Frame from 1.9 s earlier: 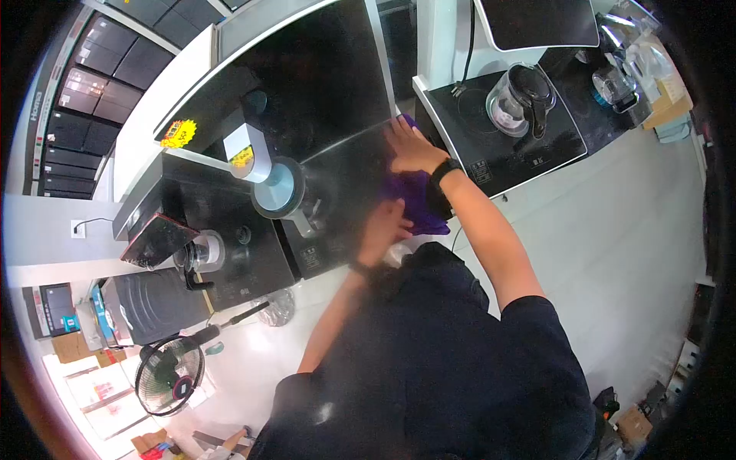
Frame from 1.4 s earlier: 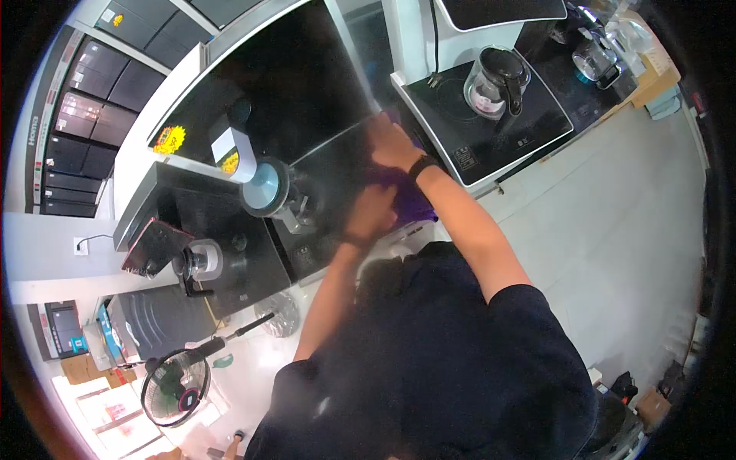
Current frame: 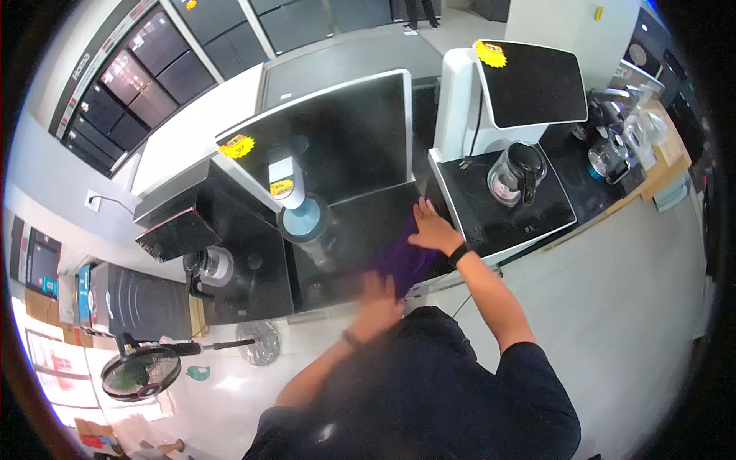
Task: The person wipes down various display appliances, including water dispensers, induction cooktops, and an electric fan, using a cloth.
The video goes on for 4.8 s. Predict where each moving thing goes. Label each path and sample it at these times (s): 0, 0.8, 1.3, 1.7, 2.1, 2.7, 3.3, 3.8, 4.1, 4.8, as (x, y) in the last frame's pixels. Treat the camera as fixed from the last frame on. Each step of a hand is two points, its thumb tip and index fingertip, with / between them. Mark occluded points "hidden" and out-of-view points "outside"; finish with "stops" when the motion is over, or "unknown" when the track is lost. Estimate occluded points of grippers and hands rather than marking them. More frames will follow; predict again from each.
purple cloth: (405, 260) (398, 267) (347, 284) (356, 279) (339, 274) (336, 269) (335, 265) (338, 266) (345, 269) (315, 282)
left hand: (396, 303)/(387, 277) (370, 300)/(368, 287) (321, 297)/(315, 290) (344, 302)/(320, 285) (327, 287)/(315, 263) (321, 278)/(313, 257) (320, 268)/(309, 243) (319, 265)/(309, 248) (337, 296)/(319, 279) (300, 258)/(299, 233)
right hand: (411, 240)/(416, 205) (423, 261)/(427, 236) (362, 269)/(356, 245) (371, 281)/(373, 248) (360, 263)/(356, 227) (358, 260)/(349, 222) (358, 264)/(352, 233) (358, 269)/(353, 239) (360, 261)/(359, 230) (349, 303)/(337, 290)

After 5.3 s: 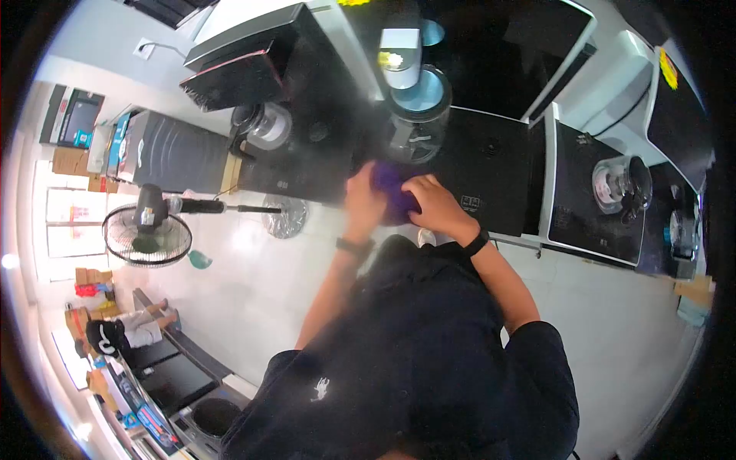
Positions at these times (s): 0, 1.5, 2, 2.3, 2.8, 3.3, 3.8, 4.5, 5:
purple cloth: (393, 190) (399, 194) (403, 195) (401, 195) (406, 203) (390, 205) (332, 202) (299, 189) (296, 180)
left hand: (375, 193)/(368, 161) (395, 200)/(398, 175) (393, 195)/(394, 170) (392, 196)/(392, 170) (380, 208)/(390, 190) (377, 215)/(391, 201) (312, 208)/(324, 190) (287, 202)/(282, 177) (282, 188)/(274, 171)
right hand: (416, 213)/(404, 183) (409, 195)/(402, 174) (411, 191)/(404, 175) (409, 195)/(400, 171) (437, 217)/(434, 193) (418, 225)/(408, 215) (355, 199)/(349, 191) (316, 204)/(327, 186) (310, 188)/(315, 168)

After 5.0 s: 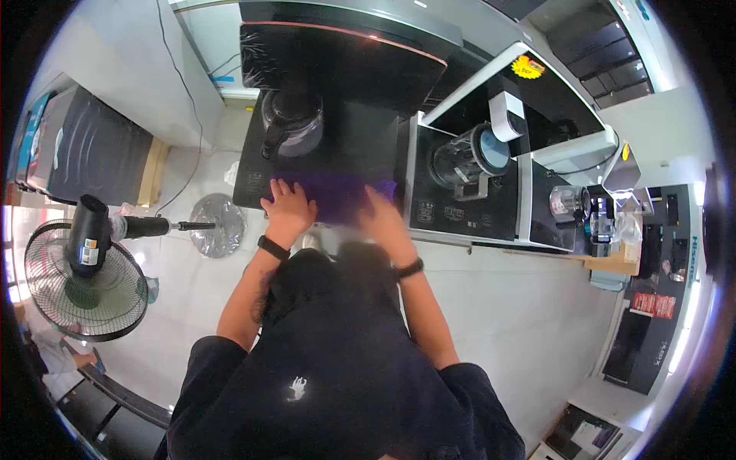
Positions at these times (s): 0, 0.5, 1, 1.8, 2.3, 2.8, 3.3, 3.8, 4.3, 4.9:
purple cloth: (336, 198) (338, 200) (338, 200) (340, 199) (333, 197) (345, 200) (368, 175) (381, 182) (372, 181) (356, 210)
left hand: (311, 205)/(292, 184) (310, 200)/(294, 182) (311, 202)/(296, 188) (310, 199)/(297, 186) (315, 202)/(297, 168) (335, 227)/(328, 189) (368, 214)/(359, 187) (392, 224)/(392, 188) (384, 218)/(391, 194) (321, 244)/(333, 225)
right hand: (363, 208)/(369, 186) (445, 417)/(435, 427) (450, 423)/(453, 428) (399, 306)/(418, 308) (350, 209)/(372, 186) (358, 207)/(375, 184) (373, 166)/(377, 137) (375, 163)/(377, 142) (374, 176)/(378, 149) (353, 210)/(374, 191)

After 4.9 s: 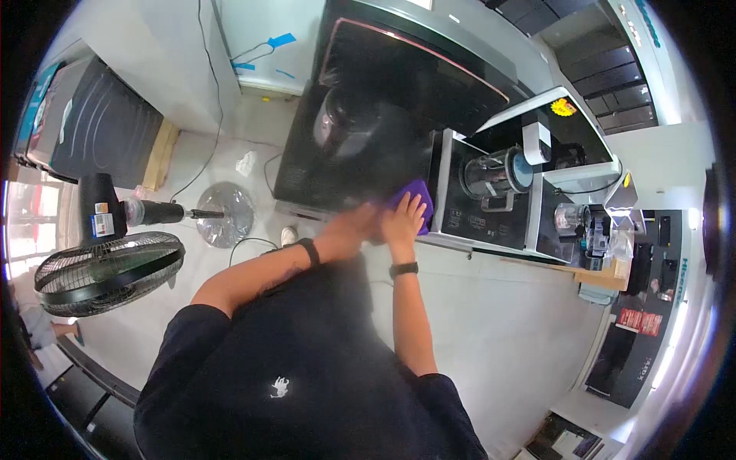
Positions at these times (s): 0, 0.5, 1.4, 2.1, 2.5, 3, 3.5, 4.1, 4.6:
purple cloth: (393, 212) (329, 201) (340, 197) (301, 182) (301, 179) (302, 174) (313, 191) (356, 199) (362, 187)
left hand: (359, 242)/(372, 224) (319, 230)/(323, 212) (311, 190)/(301, 168) (307, 146)/(307, 128) (308, 137)/(310, 116) (308, 133)/(310, 115) (296, 191)/(297, 169) (340, 228)/(339, 207) (346, 227)/(344, 204)
right hand: (388, 211)/(408, 196) (336, 208)/(344, 200) (363, 199)/(373, 189) (301, 216)/(313, 192) (300, 217)/(310, 188) (305, 212)/(311, 182) (320, 220)/(328, 193) (367, 190)/(375, 166) (374, 157)/(379, 131)

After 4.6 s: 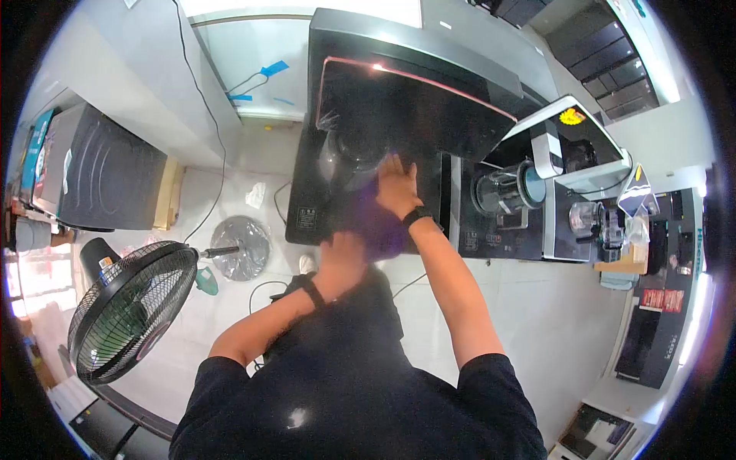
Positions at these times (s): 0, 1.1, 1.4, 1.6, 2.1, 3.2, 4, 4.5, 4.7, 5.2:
purple cloth: (374, 221) (376, 227) (392, 236) (394, 227) (415, 225) (426, 223) (427, 212) (404, 220) (395, 227) (340, 245)
left hand: (362, 263)/(357, 240) (367, 262)/(364, 246) (396, 263)/(387, 247) (398, 265)/(389, 249) (405, 225)/(405, 203) (427, 229)/(426, 207) (425, 231)/(430, 205) (389, 234)/(391, 211) (374, 237)/(381, 216) (307, 266)/(311, 252)
right hand: (383, 187)/(385, 159) (380, 231)/(388, 210) (406, 246)/(417, 225) (408, 220)/(422, 199) (415, 184)/(425, 164) (424, 174)/(424, 170) (398, 164)/(392, 158) (409, 190)/(424, 174) (403, 215)/(426, 191) (335, 243)/(345, 216)

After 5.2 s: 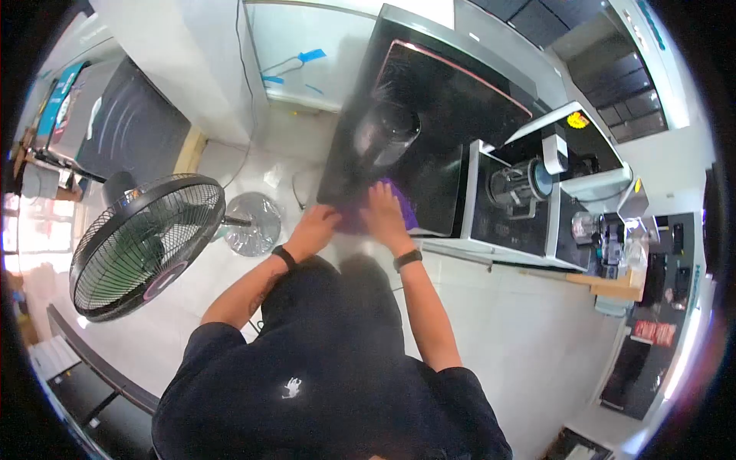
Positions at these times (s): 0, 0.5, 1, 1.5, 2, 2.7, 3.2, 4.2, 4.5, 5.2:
purple cloth: (366, 214) (374, 229) (356, 230) (294, 236) (293, 247) (243, 247) (122, 322) (102, 307) (101, 304) (53, 302)
left hand: (333, 229)/(339, 216) (344, 252)/(351, 236) (330, 259)/(336, 249) (273, 247)/(279, 246) (288, 288)/(288, 273) (242, 295)/(238, 288) (149, 340)/(142, 330) (67, 296)/(69, 284) (69, 302)/(73, 287) (48, 296)/(45, 287)
right hand: (361, 212)/(373, 189) (383, 220)/(401, 189) (367, 221)/(373, 187) (311, 213)/(310, 199) (305, 223)/(299, 215) (253, 218)/(249, 205) (94, 304)/(79, 284) (151, 310)/(121, 283) (150, 309)/(123, 281) (67, 329)/(59, 321)

